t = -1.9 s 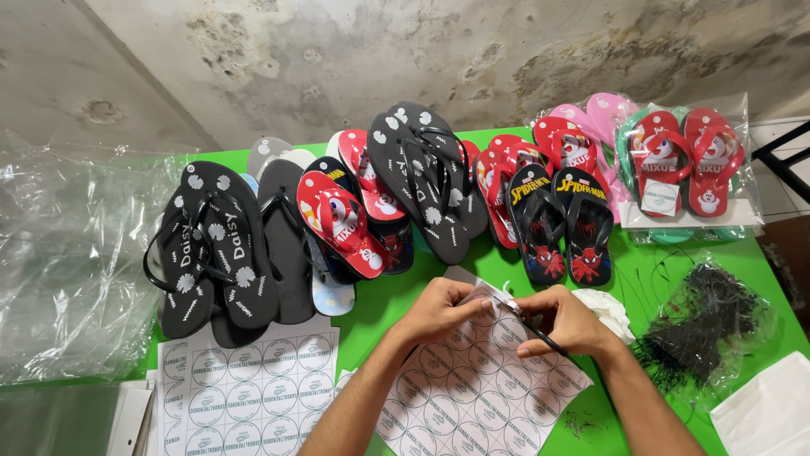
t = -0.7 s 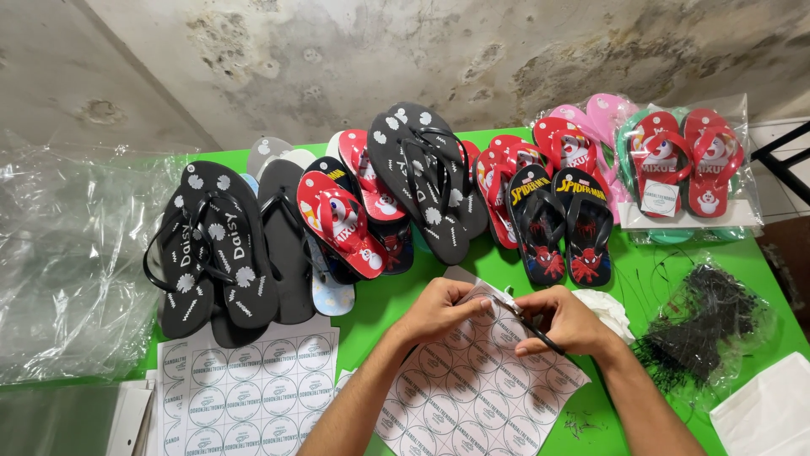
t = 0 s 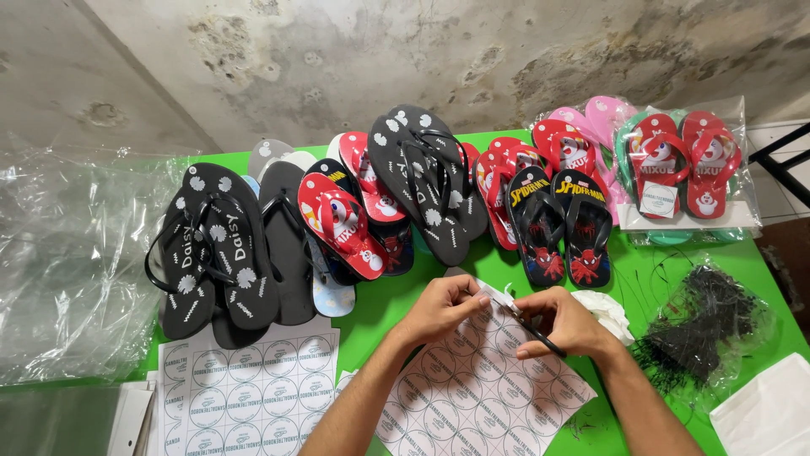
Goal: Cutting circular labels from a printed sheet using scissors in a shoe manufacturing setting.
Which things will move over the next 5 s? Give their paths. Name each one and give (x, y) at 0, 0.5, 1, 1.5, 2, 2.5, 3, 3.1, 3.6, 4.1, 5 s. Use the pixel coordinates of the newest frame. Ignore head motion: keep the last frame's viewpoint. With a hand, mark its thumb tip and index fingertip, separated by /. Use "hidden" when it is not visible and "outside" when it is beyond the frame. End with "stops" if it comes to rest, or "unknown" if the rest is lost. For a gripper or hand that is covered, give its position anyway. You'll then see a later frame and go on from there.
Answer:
printed sheet of circular labels: (481, 386) (482, 385) (482, 385) (483, 386) (483, 384) (484, 383) (484, 379) (484, 377) (485, 370) stops
right hand: (514, 359)/(499, 311) (515, 353)/(500, 309) (514, 353)/(501, 313) (509, 354)/(510, 331) (509, 353)/(514, 333) (511, 353)/(506, 327) stops

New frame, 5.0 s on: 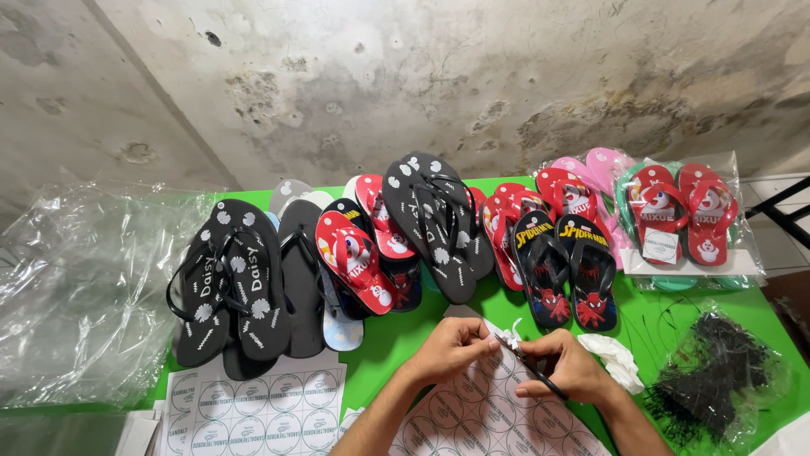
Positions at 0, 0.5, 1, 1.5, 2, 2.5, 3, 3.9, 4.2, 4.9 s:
printed sheet of circular labels: (492, 410) (491, 414) (491, 414) (489, 418) (493, 420) (488, 424) (494, 425) (487, 272) (477, 275) (464, 274)
black-handled scissors: (532, 369) (529, 369) (528, 368) (528, 369) (541, 353) (585, 350) (540, 358) (578, 343) (566, 351) (561, 341)
left hand: (500, 345)/(487, 354) (500, 345)/(487, 354) (499, 344)/(485, 353) (499, 345)/(487, 354) (499, 343)/(490, 354) (496, 346)/(491, 352) (497, 350)/(494, 353) (485, 401)/(487, 353) (459, 367)/(480, 312) (439, 312)/(478, 314)
right hand: (515, 394)/(508, 369) (515, 395)/(511, 373) (513, 394)/(505, 367) (513, 397)/(518, 377) (525, 380)/(515, 298) (615, 372)/(536, 295) (517, 381)/(511, 311) (550, 321)/(573, 287) (535, 337)/(556, 296) (533, 336)/(541, 302)

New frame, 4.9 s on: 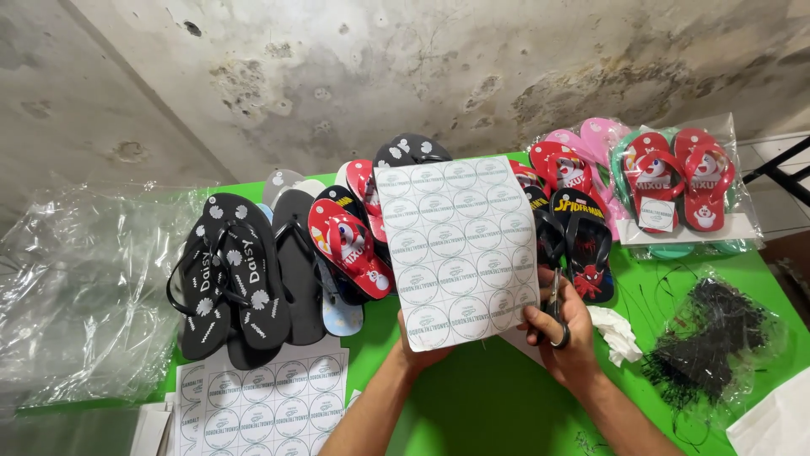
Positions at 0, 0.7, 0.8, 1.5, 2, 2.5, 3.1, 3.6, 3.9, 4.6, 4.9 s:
printed sheet of circular labels: (458, 251) (452, 245) (453, 247) (476, 249) (465, 241) (428, 238) (414, 239) (407, 236) stops
black-handled scissors: (557, 312) (544, 314) (550, 309) (549, 308) (544, 312) (541, 306) (528, 319) (514, 335) (506, 338) stops
left hand: (435, 290)/(474, 289) (492, 317)/(498, 341) (495, 323)/(504, 342) (498, 324)/(498, 355) (495, 314)/(503, 339) (489, 300)/(495, 322) (488, 304)/(487, 309) (485, 300)/(482, 292) (484, 299)/(481, 313) (486, 299)/(483, 308) (488, 300)/(485, 295)
right hand: (529, 308)/(537, 275) (515, 313)/(538, 279) (521, 305)/(544, 274) (520, 303)/(547, 268) (514, 311)/(539, 274) (510, 308)/(524, 278) (499, 325)/(507, 301) (487, 348)/(501, 335) (482, 353)/(494, 339) (479, 353)/(493, 344) (480, 352)/(496, 346)

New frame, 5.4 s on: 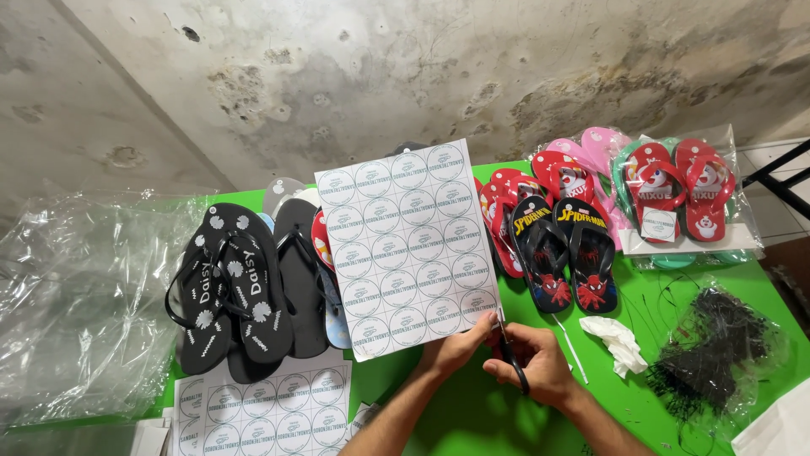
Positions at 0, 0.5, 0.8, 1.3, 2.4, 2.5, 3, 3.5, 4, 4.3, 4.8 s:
left hand: (495, 313)/(488, 340) (494, 312)/(485, 337) (492, 312)/(486, 330) (493, 313)/(487, 338) (494, 317)/(489, 343) (497, 319)/(489, 343) (497, 318)/(489, 341) (493, 319)/(489, 302) stops
right hand: (485, 366)/(496, 355) (486, 366)/(495, 354) (485, 365)/(496, 356) (486, 366)/(495, 356) (487, 366)/(497, 356) (488, 367)/(496, 356) (486, 364)/(497, 355) (487, 364)/(497, 312) stops

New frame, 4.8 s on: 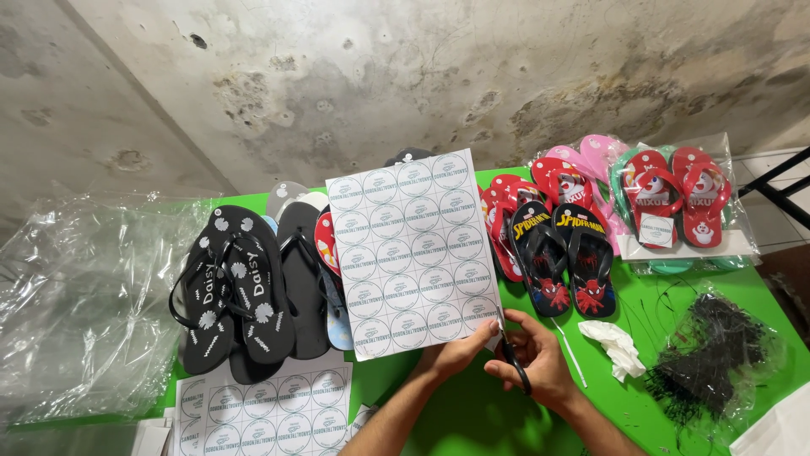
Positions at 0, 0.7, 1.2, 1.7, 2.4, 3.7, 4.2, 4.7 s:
left hand: (494, 321)/(493, 306) (495, 321)/(491, 300) (495, 323)/(495, 305) (496, 323)/(494, 303) (497, 323)/(500, 308) (492, 324)/(492, 298) (495, 326)/(498, 322) (495, 328)/(498, 317)

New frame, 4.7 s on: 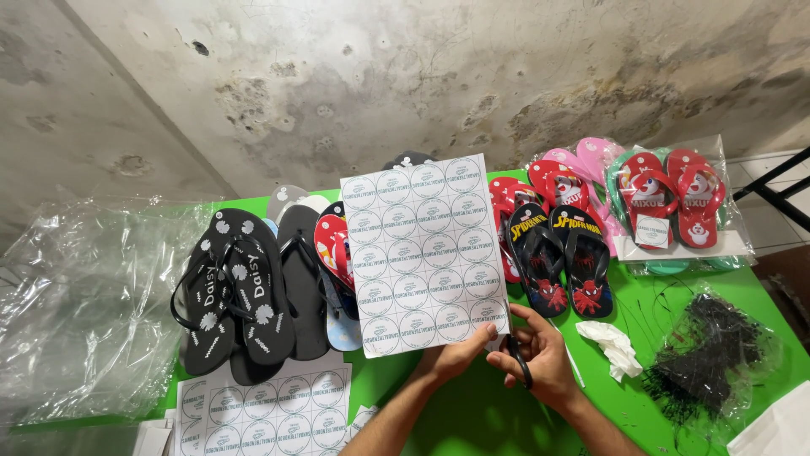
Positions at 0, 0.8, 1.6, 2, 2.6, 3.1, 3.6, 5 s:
left hand: (493, 327)/(496, 317) (493, 328)/(498, 323) (495, 328)/(503, 322) (495, 327)/(505, 315) (499, 330)/(495, 349) (497, 330)/(501, 341) (501, 330)/(502, 357) (501, 330)/(503, 344)

